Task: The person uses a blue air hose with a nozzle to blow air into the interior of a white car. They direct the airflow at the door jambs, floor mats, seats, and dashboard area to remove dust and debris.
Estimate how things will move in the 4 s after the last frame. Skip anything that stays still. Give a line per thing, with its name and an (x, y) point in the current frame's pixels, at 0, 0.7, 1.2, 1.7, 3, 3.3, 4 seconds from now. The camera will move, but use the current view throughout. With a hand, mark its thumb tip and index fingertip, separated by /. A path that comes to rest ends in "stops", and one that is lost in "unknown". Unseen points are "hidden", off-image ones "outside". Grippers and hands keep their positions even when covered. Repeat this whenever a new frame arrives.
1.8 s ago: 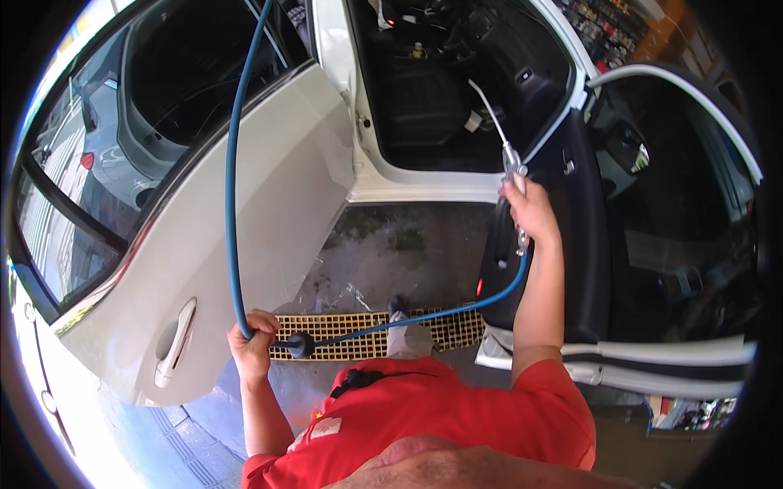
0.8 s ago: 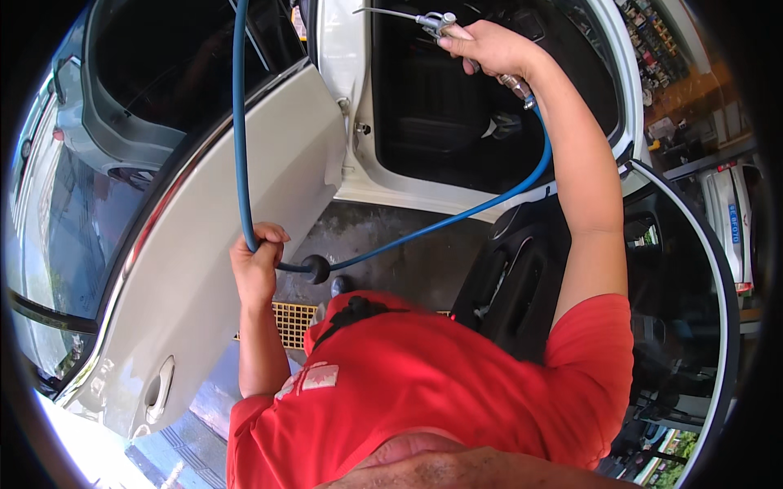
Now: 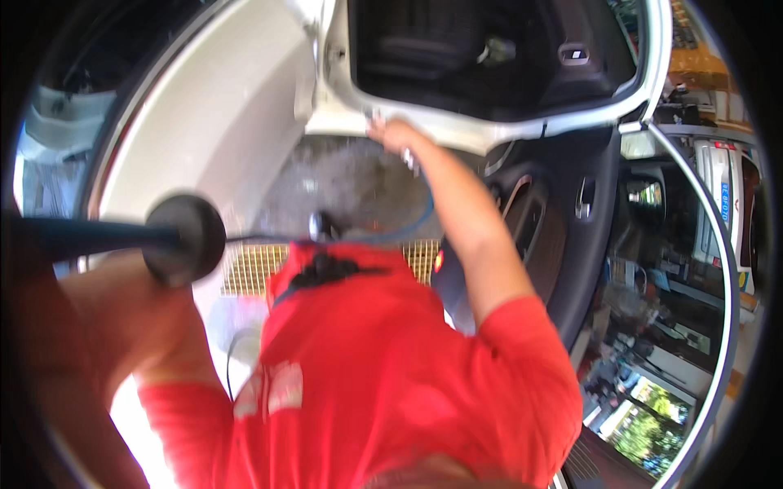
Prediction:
metal air blow gun: (384, 127) (381, 112) (431, 90) (468, 59) (452, 113) (476, 105) (485, 102)
blue air hose with black ball stopper: (184, 238) (202, 136) (304, 24) outside outside (208, 48) outside
right hand: (365, 133)/(384, 142) (372, 115)/(382, 129) (428, 96)/(440, 105) (469, 62)/(476, 73) (442, 112)/(447, 118) (468, 100)/(470, 108) (481, 100)/(484, 106)

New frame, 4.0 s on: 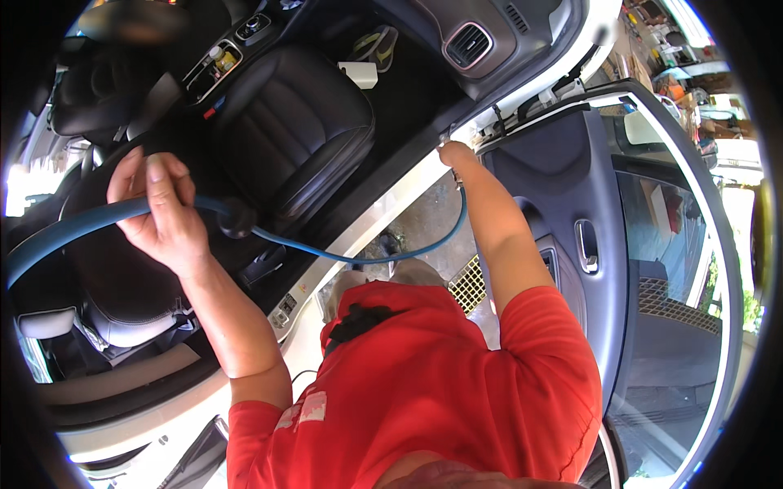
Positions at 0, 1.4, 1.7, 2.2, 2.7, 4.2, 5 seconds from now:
metal air blow gun: (445, 143) (565, 156) (544, 157) (512, 158) (496, 160) (356, 153) (377, 135)
blue air hose with black ball stopper: (232, 216) (267, 202) (268, 203) (266, 204) (260, 213) (237, 254) (297, 372)
left hand: (160, 162)/(141, 138) (200, 165)/(183, 138) (196, 164)/(181, 136) (191, 165)/(176, 139) (178, 166)/(170, 141) (106, 281)/(121, 206) (274, 178)/(270, 184)
right hand: (441, 148)/(447, 144) (551, 151)/(558, 171) (531, 158)/(539, 174) (500, 157)/(511, 170) (485, 161)/(492, 168) (360, 175)/(378, 180) (393, 150)/(402, 148)

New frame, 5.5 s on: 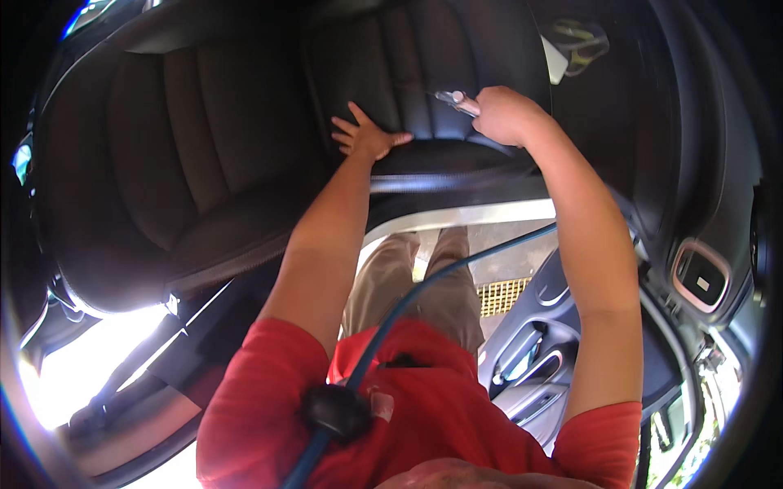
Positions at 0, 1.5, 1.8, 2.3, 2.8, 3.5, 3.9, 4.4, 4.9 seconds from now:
metal air blow gun: (465, 104) (515, 96) (583, 77) outside outside (620, 407) (545, 391) (485, 485) (418, 463)
blue air hose with black ball stopper: (339, 410) (389, 377) (380, 374) (352, 355) (329, 352) (319, 405) (311, 414) (371, 457) (375, 438)
left hand: (409, 139)/(346, 108) (413, 143)/(350, 109) (410, 141)/(348, 107) (412, 142)/(349, 108) (409, 142)/(347, 108) (401, 129)/(352, 100) (428, 126)/(415, 118) (613, 392)/(639, 383) (542, 424)/(572, 431)
right hand: (483, 125)/(492, 123) (539, 115)/(546, 119) (578, 102)/(583, 105) (551, 19)/(553, 21) outside/(571, 12) (598, 399)/(595, 400) (538, 391)/(535, 394) (475, 482)/(471, 483) (414, 465)/(409, 463)

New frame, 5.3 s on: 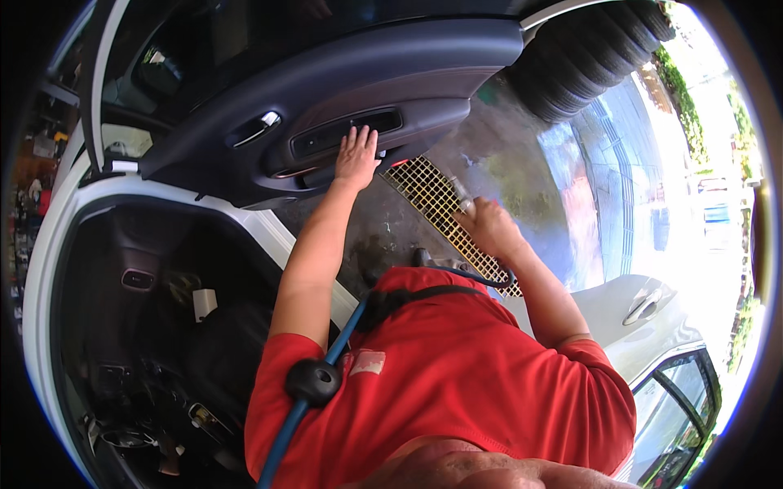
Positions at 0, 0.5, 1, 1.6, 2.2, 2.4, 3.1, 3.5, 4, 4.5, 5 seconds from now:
metal air blow gun: (465, 203) (484, 208) (347, 260) (602, 181) (594, 139) (538, 135) (490, 158) (486, 165) (485, 165) (473, 174) (433, 179)
blue air hose with black ball stopper: (313, 381) (355, 346) (352, 408) (331, 379) (546, 301) (583, 253) (469, 261) (454, 271) (443, 273) (435, 282) (389, 297)
left hand: (377, 160)/(375, 129) (388, 142)/(383, 130) (370, 153)/(360, 135) outside outside (660, 380)/(703, 372) (461, 201)/(437, 180) (439, 232)/(413, 216) (426, 238)/(403, 224) (418, 254)/(395, 245) (362, 280)/(343, 274)
right hand: (459, 215)/(479, 214) (476, 216)/(491, 214) (369, 311)/(392, 249) (588, 192)/(581, 185) (574, 146)/(567, 148) (537, 149)/(536, 154) (496, 172)/(495, 176) (494, 179)/(492, 182) (494, 174)/(491, 177) (486, 181)/(483, 183) (446, 184)/(434, 181)

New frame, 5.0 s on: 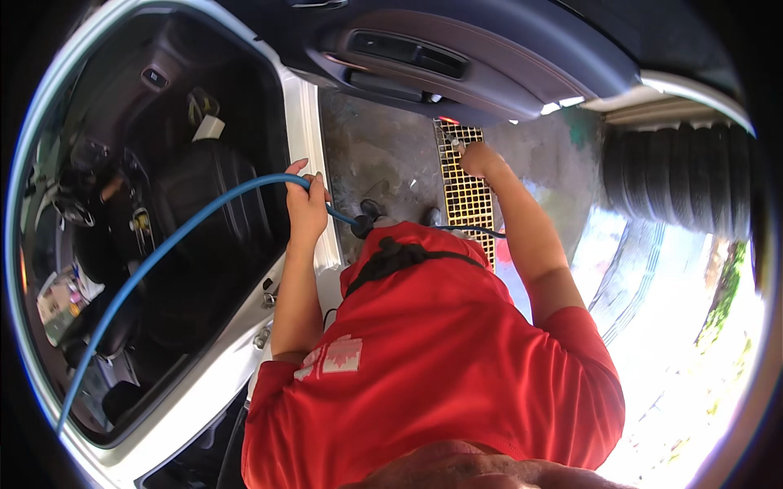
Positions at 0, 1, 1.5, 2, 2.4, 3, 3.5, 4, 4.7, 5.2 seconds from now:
metal air blow gun: (460, 148) (322, 84) (249, 41) (256, 63) (211, 9) (268, 58) (300, 83) (414, 108) (272, 111) (272, 173)
blue air hose with black ball stopper: (336, 213) (294, 225) (275, 209) (265, 216) (247, 200) (285, 228) (319, 236) (362, 257) (336, 264) (368, 287)
left hand: (319, 178)/(308, 163) (273, 248)/(271, 244) (295, 267)/(292, 263) (288, 274)/(283, 271) (278, 260)/(274, 256) (294, 289)/(286, 285) (308, 300)/(303, 296) (327, 320)/(320, 317) (350, 317)/(345, 315) (362, 310)/(357, 311)
right hand: (467, 160)/(461, 151) (316, 94)/(338, 82) (249, 52)/(268, 34) (257, 70)/(273, 58) (214, 17)/(229, 1) (272, 65)/(280, 52) (305, 89)/(308, 78) (418, 116)/(422, 104) (273, 118)/(285, 110) (276, 177)/(286, 165)

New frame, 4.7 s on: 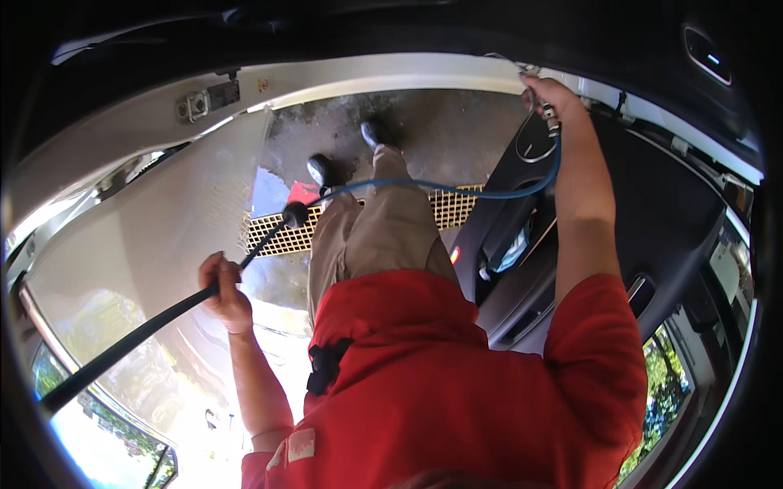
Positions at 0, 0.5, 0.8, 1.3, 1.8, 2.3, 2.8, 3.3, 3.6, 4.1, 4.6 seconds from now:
metal air blow gun: (531, 79) (441, 57) (395, 72) (359, 101) (392, 115) (693, 300) (308, 149) (335, 118) (357, 120) (443, 73) (495, 76)
blue air hose with black ball stopper: (294, 215) (276, 277) (269, 301) (273, 300) (265, 342) (264, 383) (266, 332) (271, 286) (276, 285) (283, 257) (286, 249)
left hand: (224, 264)/(223, 255) (246, 294)/(240, 284) (242, 310)/(237, 301) (246, 299)/(242, 288) (228, 309)/(221, 296) (229, 319)/(220, 306) (235, 324)/(226, 309) (243, 322)/(232, 307) (250, 320)/(239, 305) (253, 298)/(243, 282) (251, 291)/(242, 276)
right hand: (522, 76)/(526, 96) (432, 67)/(447, 82) (388, 89)/(408, 87) (358, 131)/(380, 112) (412, 177)/(440, 150) (486, 436)/(571, 248) (329, 182)/(360, 147) (334, 135)/(347, 116) (357, 133)/(365, 119) (437, 91)/(451, 99) (482, 81)/(491, 89)

